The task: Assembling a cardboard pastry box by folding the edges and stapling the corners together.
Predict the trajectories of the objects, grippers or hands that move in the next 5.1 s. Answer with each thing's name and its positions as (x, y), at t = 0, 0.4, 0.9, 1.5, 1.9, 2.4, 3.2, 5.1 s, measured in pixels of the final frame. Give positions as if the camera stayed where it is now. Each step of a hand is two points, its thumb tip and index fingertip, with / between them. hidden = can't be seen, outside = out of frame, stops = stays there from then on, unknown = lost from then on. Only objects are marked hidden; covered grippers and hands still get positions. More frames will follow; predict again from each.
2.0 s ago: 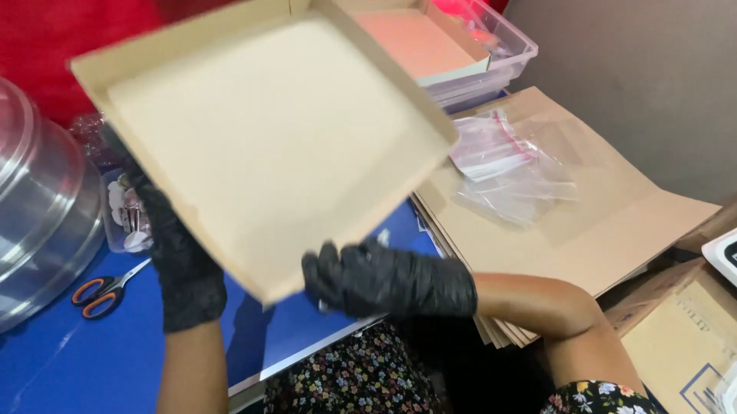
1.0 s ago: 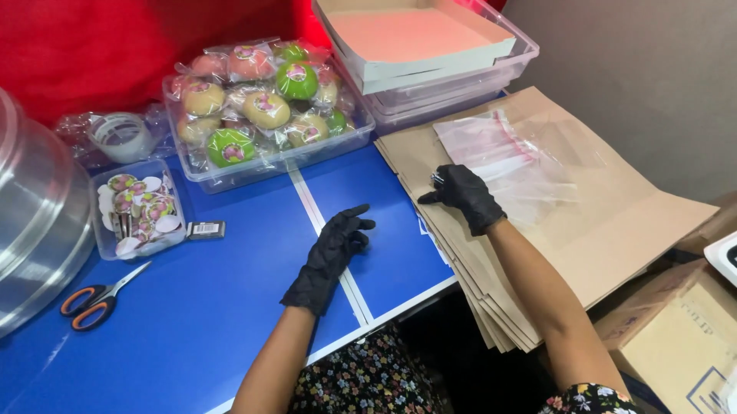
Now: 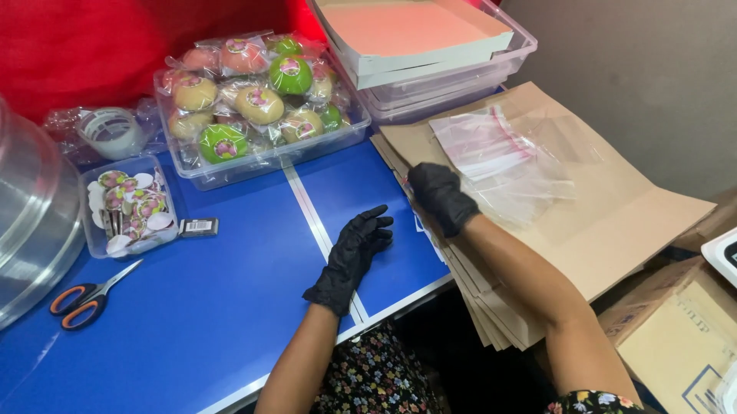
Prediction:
deep brown cardboard pastry box: (550, 214) (543, 213) (534, 215) (475, 259) (406, 289) (343, 311) (310, 308) (293, 364)
small metal stapler: (420, 172) (421, 162) (444, 171) (459, 178) (470, 181) hidden hidden (318, 221)
small clear plastic bag: hidden hidden hidden (470, 230) (470, 230) (470, 230) (480, 183) (464, 186)
left hand: (376, 220)/(384, 207) (447, 202)/(442, 182) (435, 202)/(420, 195) (363, 232)/(348, 218) (273, 280)/(272, 266) (202, 326)/(198, 308) (151, 362)/(156, 344) (204, 217)/(215, 210)
right hand: (419, 189)/(419, 177) (422, 172)/(427, 167) (444, 180)/(432, 157) (462, 188)/(452, 162) (474, 188)/(466, 163) (423, 199)/(425, 179) (504, 175)/(525, 167) (317, 229)/(312, 209)

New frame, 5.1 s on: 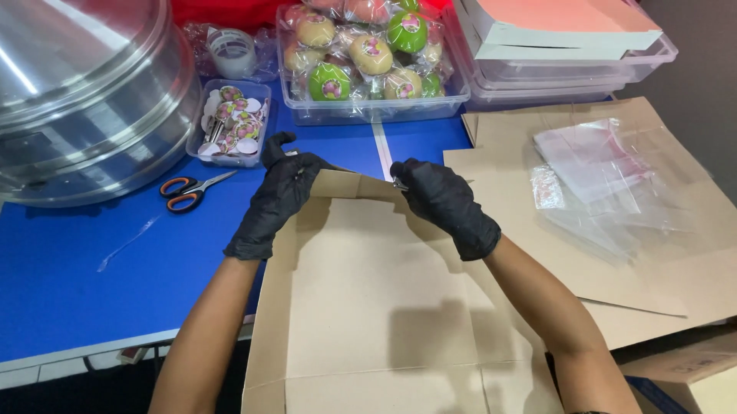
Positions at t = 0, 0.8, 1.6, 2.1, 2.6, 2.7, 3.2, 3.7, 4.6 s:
deep brown cardboard pastry box: (386, 293) (396, 262) (390, 260) (400, 261) (405, 261) stops
small metal stapler: (400, 183) (353, 210) (342, 181) (353, 153) (391, 202) (386, 199) (386, 149) (365, 117) (359, 118)
left hand: (300, 151)/(310, 147) (308, 143)/(310, 143) (310, 146)/(310, 144) (324, 148)/(328, 141) (335, 147)/(337, 143) (336, 148)/(337, 144) (336, 147)/(337, 136) (335, 147)/(337, 143) (359, 158)/(350, 119)
right hand: (398, 191)/(396, 171) (366, 200)/(350, 183) (348, 190)/(332, 153) (352, 153)/(350, 144) (382, 181)/(378, 182) (367, 190)/(369, 198) (405, 144)/(392, 144) (349, 139)/(353, 120) (333, 142)/(341, 130)

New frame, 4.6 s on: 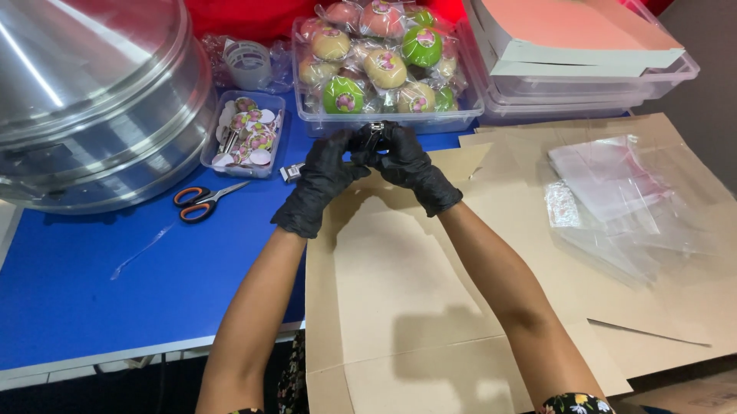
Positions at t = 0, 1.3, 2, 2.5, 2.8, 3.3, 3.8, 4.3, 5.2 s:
deep brown cardboard pastry box: (417, 282) (385, 276) (378, 288) (372, 295) (373, 294) (371, 295) (372, 293) (373, 294) (375, 299)
small metal stapler: (373, 135) (508, 147) (466, 151) (440, 160) (437, 158) (446, 159) (489, 139) (453, 142) (434, 147)
left hand: (372, 172)/(363, 134) (321, 172)/(327, 149) (405, 166)/(409, 156) (405, 166)/(405, 158) (404, 168)/(411, 155) (406, 167)/(405, 165) stops
right hand: (347, 157)/(355, 146) (491, 150)/(493, 157) (457, 170)/(459, 159) (433, 174)/(439, 160) (434, 171)/(440, 156) (438, 171)/(444, 156) (512, 119)/(491, 120) (436, 153)/(444, 134) (425, 163)/(421, 148)

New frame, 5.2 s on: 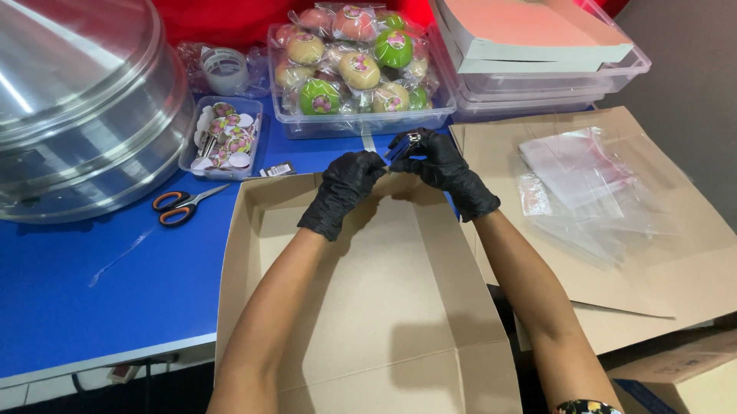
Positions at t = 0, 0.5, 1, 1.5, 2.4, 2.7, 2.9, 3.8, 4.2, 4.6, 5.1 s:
deep brown cardboard pastry box: (355, 297) (354, 298) (357, 296) (360, 294) (337, 267) (328, 229) (342, 192) (328, 286) (325, 280) (343, 280) (319, 295)
small metal stapler: (404, 146) (403, 144) (407, 143) (409, 144) (481, 139) (509, 149) (492, 160) (408, 177) (401, 164) (387, 125) (294, 163)
left hand: (384, 170)/(384, 164) (382, 172)/(382, 164) (398, 179)/(393, 152) (396, 175)/(389, 164) (311, 131)/(327, 107) (223, 99)/(225, 59) (213, 107)/(203, 62) (161, 236)/(146, 213) (316, 150)/(320, 117) (341, 141)/(342, 131) (263, 173)/(266, 162)
right hand: (396, 161)/(393, 147) (388, 160)/(391, 149) (388, 163)/(393, 153) (388, 163)/(392, 153) (478, 117)/(470, 129) (495, 137)/(497, 139) (493, 137)/(476, 132) (391, 195)/(406, 182) (388, 178)/(395, 170) (380, 145)/(385, 130) (294, 165)/(291, 145)

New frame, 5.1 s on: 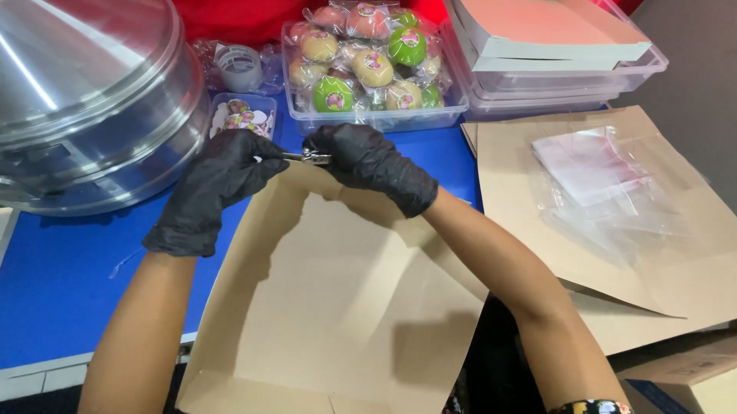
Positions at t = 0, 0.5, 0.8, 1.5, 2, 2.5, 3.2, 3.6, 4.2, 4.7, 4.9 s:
deep brown cardboard pastry box: (334, 287) (273, 299) (348, 273) (389, 267) (394, 268) (396, 249) (397, 251) (398, 200) (414, 234) stops
small metal stapler: (311, 156) (397, 130) (457, 114) (376, 169) (354, 170) (349, 164) (482, 162) (509, 110) (454, 130) (404, 135) (384, 137)
left hand: (280, 166)/(283, 155) (145, 178)/(147, 171) (235, 149)/(236, 139) (306, 162)/(308, 150) (315, 155)/(312, 153) (309, 154)/(305, 155) (300, 156)/(300, 161) (284, 89)/(282, 95) (331, 134)/(328, 137) stops
right hand: (311, 159)/(308, 139) (385, 151)/(389, 136) (443, 140)/(444, 124) (385, 177)/(379, 165) (352, 171)/(361, 165) (348, 167)/(342, 144) (463, 177)/(479, 155) (481, 136)/(491, 107) (443, 146)/(447, 124) (353, 167)/(343, 122) (366, 140)/(374, 110)

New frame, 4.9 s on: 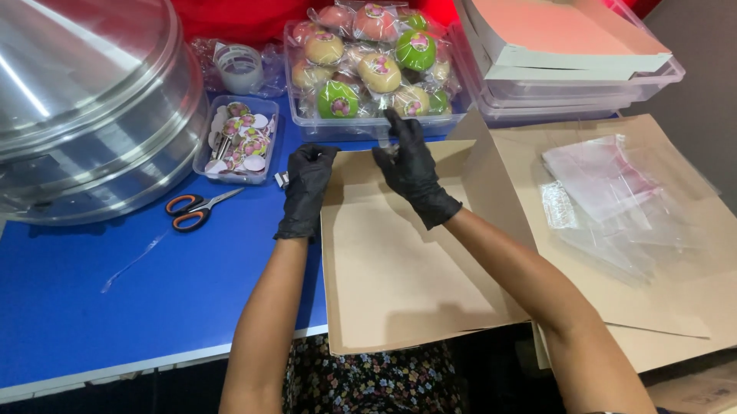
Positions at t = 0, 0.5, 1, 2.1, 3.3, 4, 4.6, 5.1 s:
deep brown cardboard pastry box: (417, 247) (417, 244) (414, 247) (412, 248) (412, 249) (388, 260) (368, 255) (372, 290)
small metal stapler: (391, 149) (391, 206) (384, 149) (354, 130) (363, 125) (464, 124) (494, 149) (423, 174)
left hand: (336, 142)/(334, 145) (330, 143)/(330, 148) (331, 144)/(331, 147) (333, 144)/(332, 147) (338, 160)/(343, 126) (368, 168)/(374, 142) (403, 124)/(400, 118) (420, 169)/(404, 160)
right hand: (372, 152)/(381, 121) (377, 223)/(374, 211) (368, 157)/(373, 144) (339, 130)/(345, 123) (346, 142)/(353, 127) (442, 132)/(455, 133) (455, 152)/(464, 150) (418, 177)/(418, 164)

